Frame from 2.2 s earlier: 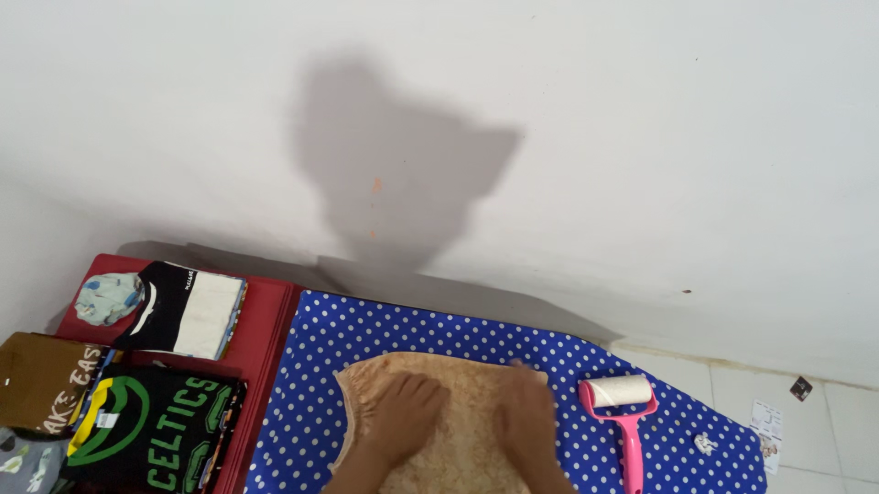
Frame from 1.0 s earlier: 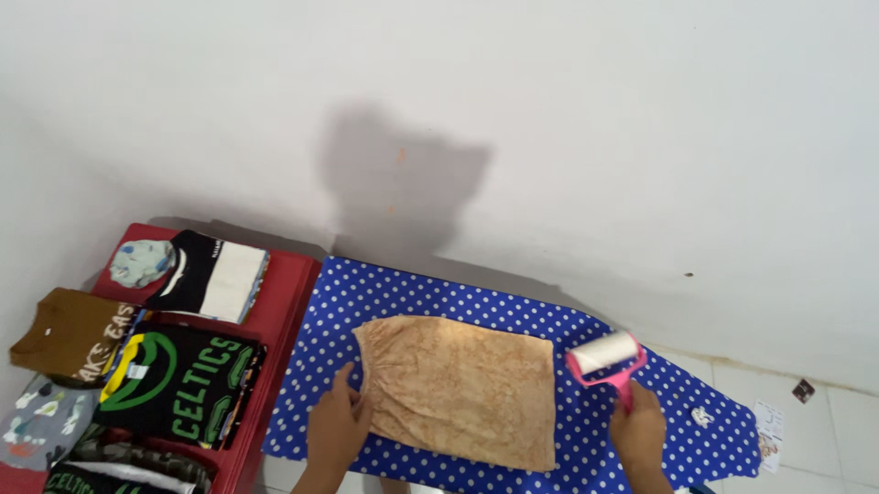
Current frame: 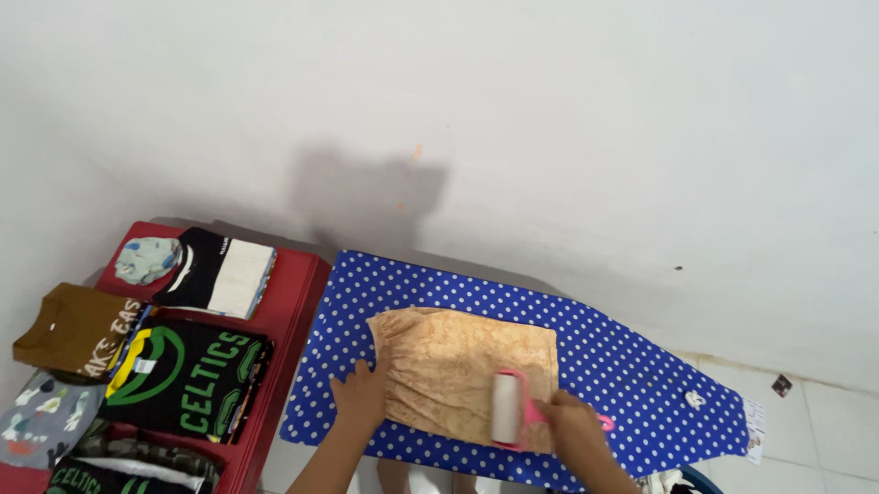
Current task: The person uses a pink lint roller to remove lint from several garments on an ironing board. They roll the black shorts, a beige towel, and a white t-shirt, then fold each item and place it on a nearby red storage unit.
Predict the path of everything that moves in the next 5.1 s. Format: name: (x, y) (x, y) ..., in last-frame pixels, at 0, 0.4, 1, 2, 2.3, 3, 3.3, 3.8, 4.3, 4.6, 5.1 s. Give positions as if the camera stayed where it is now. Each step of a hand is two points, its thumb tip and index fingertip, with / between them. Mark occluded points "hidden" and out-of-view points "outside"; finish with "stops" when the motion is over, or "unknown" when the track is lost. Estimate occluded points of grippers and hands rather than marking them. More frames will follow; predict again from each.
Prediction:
beige shorts: (464, 380) (464, 380) (464, 380) (456, 378) (456, 373) (473, 366) stops
pink lint roller: (525, 410) (570, 375) (444, 341) (610, 367) (610, 367) (610, 367) (610, 367) (611, 365) (578, 345) (482, 390) (487, 389)
left hand: (376, 390)/(385, 346) (386, 362)/(396, 324) (382, 387)/(395, 318) (389, 330)/(385, 316) (384, 316)/(387, 308) (367, 410)/(383, 398) (378, 387)/(371, 367) (383, 388)/(381, 362) (402, 405)/(396, 359) (396, 414)/(389, 358) (393, 411)/(386, 355)
right hand: (555, 421)/(531, 405) (597, 388)/(578, 367) (467, 343)/(454, 335) (548, 351)/(544, 330) (524, 337)/(527, 333) (550, 419)/(544, 408) (556, 427)/(549, 410) (596, 403)/(612, 384) (595, 376)/(600, 357) (514, 400)/(502, 385) (518, 403)/(503, 383)

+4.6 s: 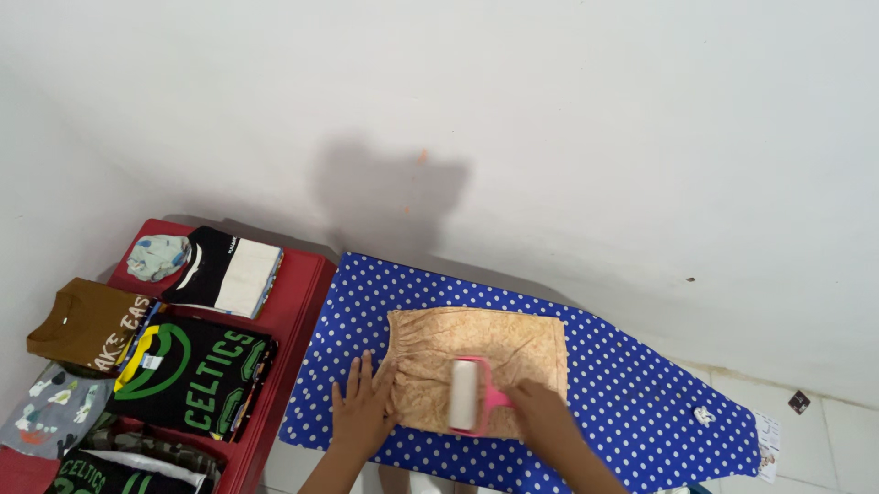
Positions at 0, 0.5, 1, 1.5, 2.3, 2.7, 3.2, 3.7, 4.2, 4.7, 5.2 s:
pink lint roller: (483, 397) (489, 396) (563, 390) (562, 408) (446, 335) (593, 355) (544, 388) (622, 386) stops
left hand: (397, 418)/(391, 362) (394, 415)/(388, 359) (389, 405)/(392, 354) (414, 422)/(407, 364) (405, 377)/(402, 312) (404, 382)/(402, 317) (449, 416)/(454, 357) (466, 435)/(466, 426) (465, 429)/(463, 426) (462, 430)/(464, 425) (465, 437)/(465, 431)
right hand: (515, 408)/(504, 393) (520, 411)/(504, 390) (591, 403)/(578, 386) (594, 417)/(574, 401) (473, 337)/(456, 323) (624, 358)/(605, 343) (575, 400)/(561, 383) (630, 417)/(646, 396) (567, 433)/(565, 428) stops

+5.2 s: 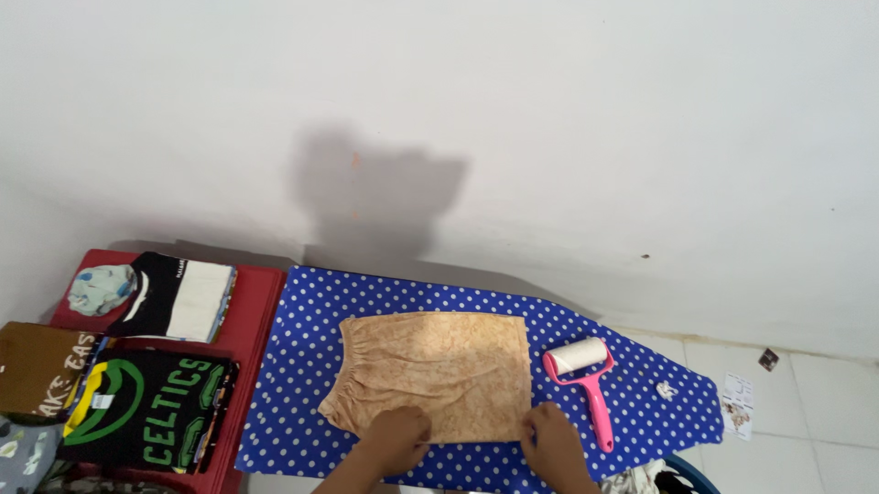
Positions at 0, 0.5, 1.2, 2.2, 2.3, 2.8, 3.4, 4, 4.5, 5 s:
beige shorts: (433, 377) (428, 377) (399, 369) (408, 377) stops
pink lint roller: (585, 376) (585, 376) (585, 376) (585, 376) (585, 376) (585, 376) (564, 371) (414, 315) (385, 338) (419, 397)
left hand: (423, 444)/(422, 437) (419, 378)/(426, 373) (372, 369)/(367, 344) (390, 408)/(379, 360) (404, 403)/(395, 345) (403, 423)/(390, 340) (377, 438)/(376, 343) (380, 433)/(361, 339) (369, 438)/(326, 357) (368, 446)/(323, 360)
right hand: (526, 432)/(527, 421) (485, 390)/(500, 370) (352, 416)/(358, 399) (430, 429)/(450, 378) (433, 400)/(449, 358) (424, 330)/(443, 293) (562, 386)/(570, 359) (422, 326)/(423, 306) (402, 351)/(394, 329) (436, 402)/(429, 383)

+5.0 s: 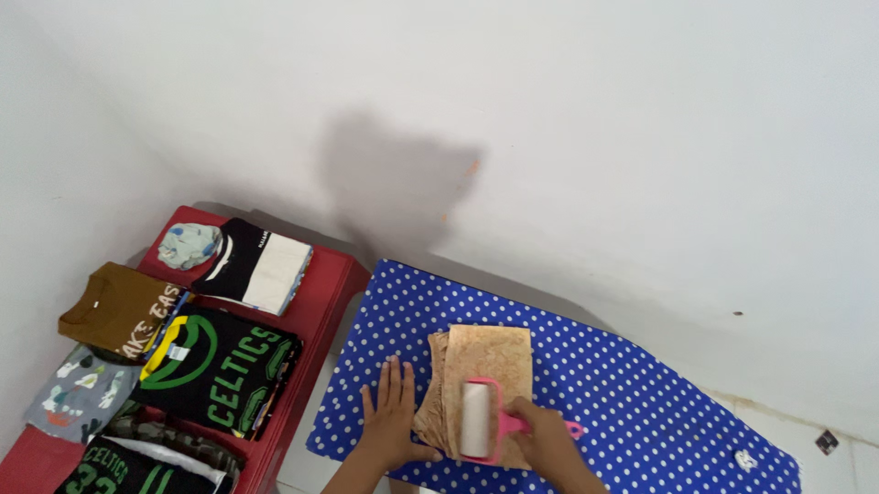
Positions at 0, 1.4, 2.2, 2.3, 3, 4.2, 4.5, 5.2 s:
beige shorts: (478, 392) (477, 395) (501, 402) (501, 402) (501, 402) (503, 402) (507, 409) (194, 467)
pink lint roller: (494, 421) (545, 343) (565, 445) (541, 445) (573, 412) (639, 387) stops
left hand: (439, 463)/(403, 364) (455, 351)/(437, 341) (448, 448)/(461, 438) (446, 438)/(460, 407) (460, 418)/(465, 373) (475, 418)/(451, 403) (483, 425)/(481, 417) outside/(161, 480)
right hand: (513, 431)/(506, 410) (531, 360)/(538, 361) (577, 465)/(569, 434) (557, 466)/(550, 438) (589, 425)/(582, 412) (537, 428)/(552, 429) (532, 430)/(524, 430) (234, 410)/(235, 386)

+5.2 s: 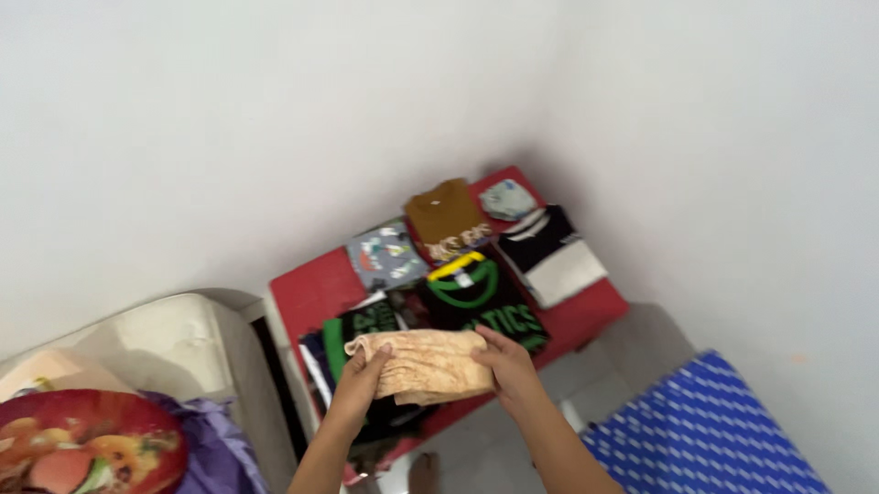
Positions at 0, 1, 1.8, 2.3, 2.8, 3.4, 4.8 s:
beige shorts: (426, 365) (373, 348) hidden hidden hidden hidden hidden
left hand: (384, 349)/(394, 349) (375, 394)/(348, 361) outside outside outside outside outside
right hand: (474, 350)/(475, 327) (435, 380)/(442, 363) outside outside outside outside outside

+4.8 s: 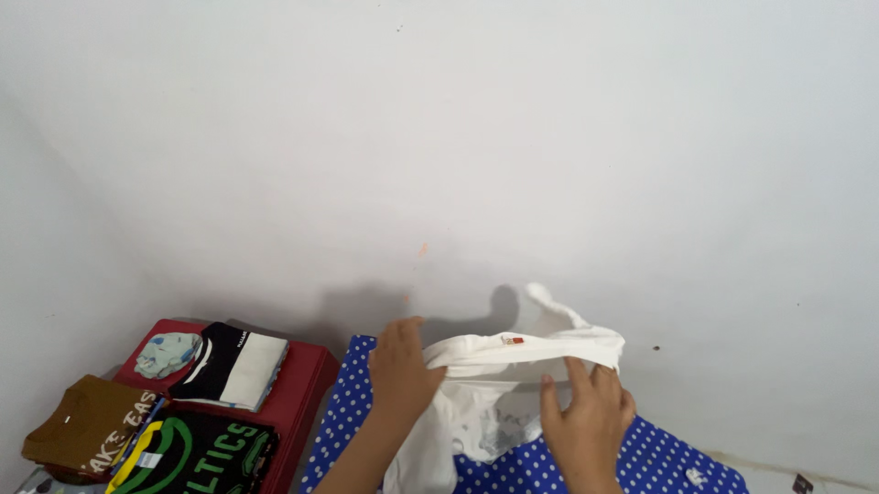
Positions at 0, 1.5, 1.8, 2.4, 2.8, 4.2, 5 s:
white t-shirt: (488, 384) (486, 430) (493, 433) (496, 426) (485, 414) (489, 421) (492, 420)
left hand: (442, 360)/(420, 321) (448, 379)/(462, 393) (482, 441)/(483, 436) (460, 372)/(489, 385) (420, 415)/(423, 395) (453, 420)/(449, 404) (465, 379)/(479, 383)
right hand: (546, 380)/(568, 354) (504, 449)/(506, 419) (519, 392)/(502, 392) (518, 374)/(516, 375) (561, 333)/(555, 338) (501, 383)/(496, 376) (507, 390)/(504, 385)

